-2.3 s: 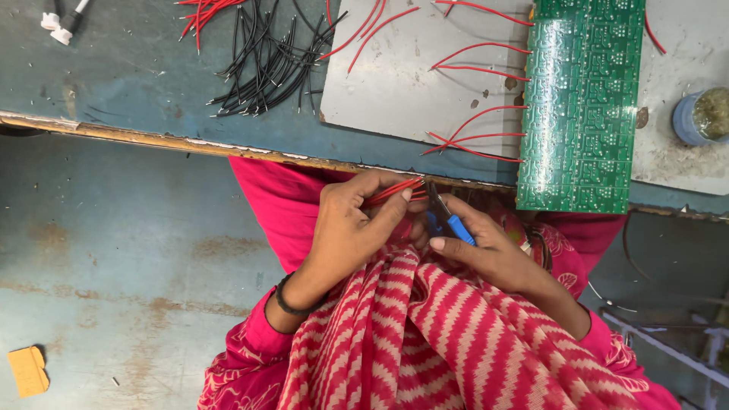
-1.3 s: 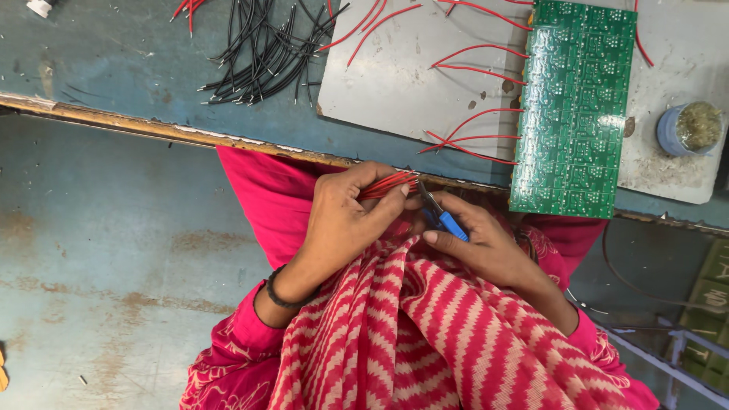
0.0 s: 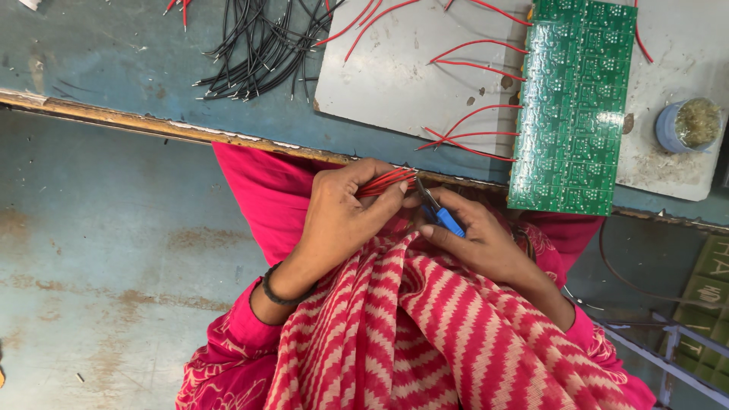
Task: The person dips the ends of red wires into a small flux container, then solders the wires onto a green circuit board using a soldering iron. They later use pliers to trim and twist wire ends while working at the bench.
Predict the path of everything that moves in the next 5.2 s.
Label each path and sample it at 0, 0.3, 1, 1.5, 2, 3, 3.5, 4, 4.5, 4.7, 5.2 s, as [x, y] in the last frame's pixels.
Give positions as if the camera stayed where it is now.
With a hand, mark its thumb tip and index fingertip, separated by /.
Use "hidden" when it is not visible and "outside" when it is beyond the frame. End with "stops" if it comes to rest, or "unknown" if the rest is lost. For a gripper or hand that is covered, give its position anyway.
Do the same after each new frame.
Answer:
bunch of short red wires: [388, 181] [385, 181] [387, 170] [394, 169] [394, 169] [392, 162] [404, 162] [445, 166] [579, 173] hidden hidden
blue-handled cutting pliers: [437, 212] [432, 211] [437, 206] [447, 206] [443, 209] [448, 214] outside hidden hidden hidden hidden
left hand: [399, 185]/[398, 175] [397, 184]/[397, 176] [395, 175]/[391, 168] [390, 167]/[392, 168] [389, 168]/[390, 167] [390, 161]/[384, 159] [391, 164]/[390, 183] [431, 173]/[441, 187] [568, 197]/[564, 187] [553, 207]/[547, 197] [549, 219]/[546, 197]
right hand: [421, 231]/[408, 203] [416, 229]/[405, 207] [422, 227]/[412, 206] [433, 225]/[421, 202] [429, 230]/[417, 207] [433, 235]/[421, 210] [679, 69]/[713, 15] unknown

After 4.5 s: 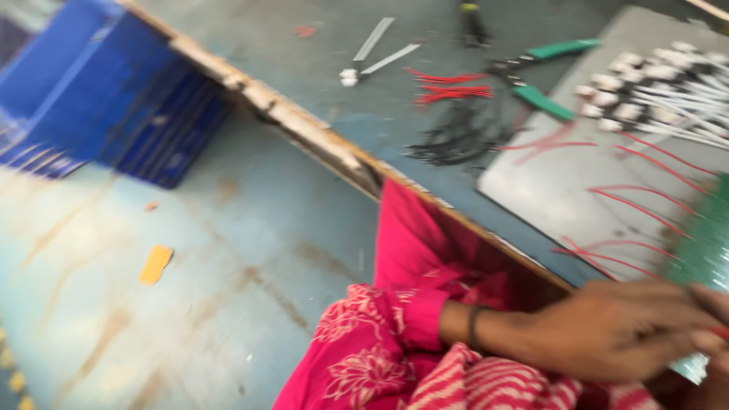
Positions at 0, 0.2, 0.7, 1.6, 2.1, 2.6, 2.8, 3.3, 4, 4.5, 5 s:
bunch of short red wires: [720, 334] hidden hidden [701, 353] [699, 354] [697, 354] outside [686, 351] [686, 332] [704, 318] outside
left hand: [696, 346]/[697, 340] [680, 360]/[677, 350] [673, 373]/[677, 353] [675, 376]/[685, 363] [669, 381]/[663, 360] [681, 376]/[678, 361] [693, 389]/[701, 377] [658, 347]/[677, 341] [656, 332]/[669, 339] [675, 323]/[684, 324] [714, 308]/[714, 306]
right hand: [691, 328]/[679, 285] [673, 313]/[658, 276] [679, 316]/[663, 280] [695, 328]/[679, 292] unknown

